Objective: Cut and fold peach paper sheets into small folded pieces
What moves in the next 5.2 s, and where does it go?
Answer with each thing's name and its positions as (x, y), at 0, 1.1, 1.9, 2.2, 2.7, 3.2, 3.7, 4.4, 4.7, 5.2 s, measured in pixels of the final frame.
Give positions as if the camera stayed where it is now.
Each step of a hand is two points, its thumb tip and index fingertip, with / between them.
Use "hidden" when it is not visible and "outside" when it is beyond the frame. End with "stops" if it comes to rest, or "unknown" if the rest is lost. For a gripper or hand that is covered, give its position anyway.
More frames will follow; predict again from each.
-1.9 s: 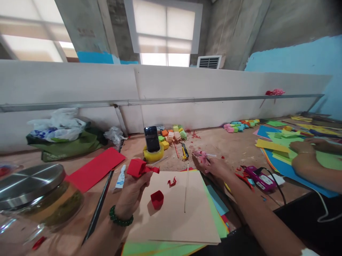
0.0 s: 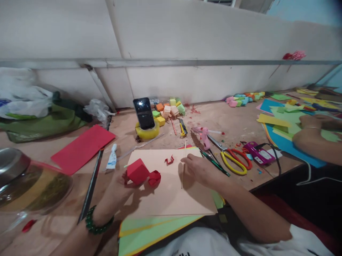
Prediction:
red folded paper box: hidden (148, 178) (149, 178) (148, 177) (137, 163) (156, 165) (161, 164) (159, 164) (160, 166) (160, 167)
small red folded paper cup: (154, 178) hidden hidden hidden (155, 172) (172, 170) (174, 161) (170, 165) stops
thin wooden stick: (183, 165) (172, 163) (171, 164) (194, 168) (186, 190) stops
right hand: (190, 166)/(183, 166) (167, 169)/(164, 170) (166, 172)/(162, 175) (179, 169)/(174, 173) (177, 177)/(170, 162) (172, 176)/(170, 163) (172, 167)/(171, 153) (171, 172)/(168, 158) stops

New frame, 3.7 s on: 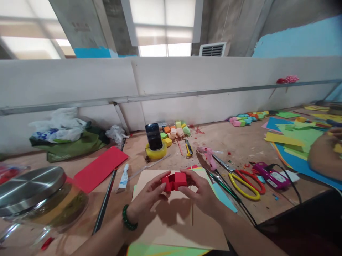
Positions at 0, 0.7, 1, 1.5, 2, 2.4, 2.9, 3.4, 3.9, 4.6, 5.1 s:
left hand: (167, 183)/(171, 172) (166, 187)/(168, 174) (166, 189)/(170, 176) (165, 189)/(171, 178) (166, 191)/(171, 180) (166, 192)/(172, 180) (167, 191)/(171, 177) (169, 191)/(172, 178) (169, 192)/(173, 179) (171, 194)/(171, 179) (169, 194)/(168, 175)
right hand: (179, 186)/(178, 172) (178, 191)/(175, 177) (177, 193)/(175, 176) (178, 191)/(175, 175) (178, 192)/(174, 176) (178, 189)/(174, 174) (177, 187)/(175, 174) (176, 185)/(173, 172) (176, 185)/(173, 174) (177, 188)/(173, 174) (176, 188)/(173, 173)

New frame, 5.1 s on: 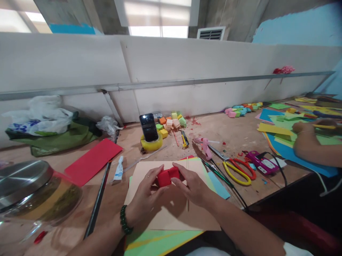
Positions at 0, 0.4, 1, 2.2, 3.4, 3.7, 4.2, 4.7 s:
small red folded paper cup: (174, 174) (174, 174) (172, 174) (170, 180) (169, 176) (173, 179) (170, 178) (169, 181)
left hand: (165, 184)/(164, 166) (164, 183)/(164, 165) (164, 183)/(164, 165) (166, 178)/(170, 173) (166, 179)/(166, 170) (169, 190)/(168, 168) (167, 178)/(170, 169) (169, 181)/(171, 175)
right hand: (172, 178)/(169, 164) (173, 178)/(169, 166) (174, 179)/(172, 158) (172, 184)/(166, 172) (174, 187)/(170, 172) (170, 188)/(169, 170) (168, 185)/(167, 173) (167, 186)/(167, 176)

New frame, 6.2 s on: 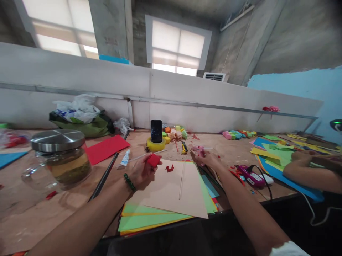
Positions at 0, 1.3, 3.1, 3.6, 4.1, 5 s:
pink hot glue gun: (200, 152) (180, 169) stops
left hand: (152, 154)/(160, 156) (157, 153)/(161, 162) (159, 150)/(162, 161) stops
right hand: (198, 158)/(202, 159) (173, 176)/(173, 177) (174, 180)/(171, 171) (174, 181)/(172, 174) (173, 180)/(170, 175) (173, 179)/(168, 167)

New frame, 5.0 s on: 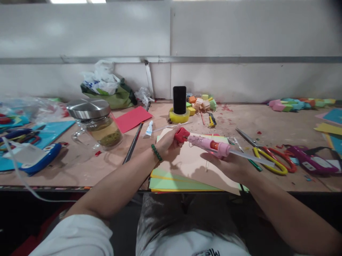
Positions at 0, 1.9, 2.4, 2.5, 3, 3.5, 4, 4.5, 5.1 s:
pink hot glue gun: (211, 146) (251, 117) (240, 127) stops
small bent red paper strip: (194, 142) (194, 142) (194, 142) (194, 142) (194, 142) (197, 137) (191, 129) stops
left hand: (184, 123)/(187, 133) (183, 123)/(187, 133) (179, 123)/(186, 132) (179, 123)/(185, 132) (180, 123)/(186, 132) (177, 124)/(185, 132) (175, 125)/(177, 130) (178, 127)/(182, 133) (180, 126)/(182, 133)
right hand: (200, 153)/(193, 140) (236, 121)/(235, 126) (233, 129)/(238, 140) (231, 131)/(239, 142) (230, 142)/(224, 142) (200, 140)/(198, 141) (194, 132)/(193, 135) (193, 137)/(193, 143) (193, 137)/(192, 142)

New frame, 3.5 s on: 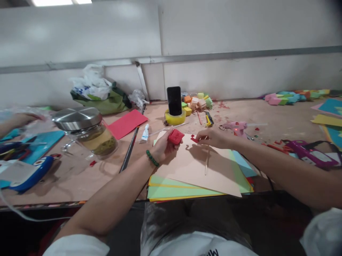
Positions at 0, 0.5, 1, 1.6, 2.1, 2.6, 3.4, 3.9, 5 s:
red folded paper box: (175, 137) (175, 135) (179, 137) (180, 138) (180, 138) (180, 138) (181, 140) stops
small red folded paper cup: (180, 136) (179, 134) (183, 136) (184, 136) (184, 136) (184, 137) (185, 137) stops
small bent red paper strip: (195, 139) (188, 131) (189, 133) (189, 133) (189, 134) (188, 141) (191, 137) stops
left hand: (173, 127)/(181, 135) (171, 128)/(173, 134) (174, 130)/(178, 136) (176, 129)/(179, 137) (176, 129)/(180, 137) (175, 130)/(180, 137) (177, 131)/(184, 138) (178, 131)/(185, 138) (181, 131)/(186, 141)
right hand: (198, 141)/(196, 143) (191, 135)/(189, 138) (190, 140)/(191, 145) (190, 140)/(189, 145) (190, 140)/(189, 145) (191, 138)/(187, 138) (188, 140)/(192, 130) (184, 140)/(189, 126) (186, 141)/(189, 127)

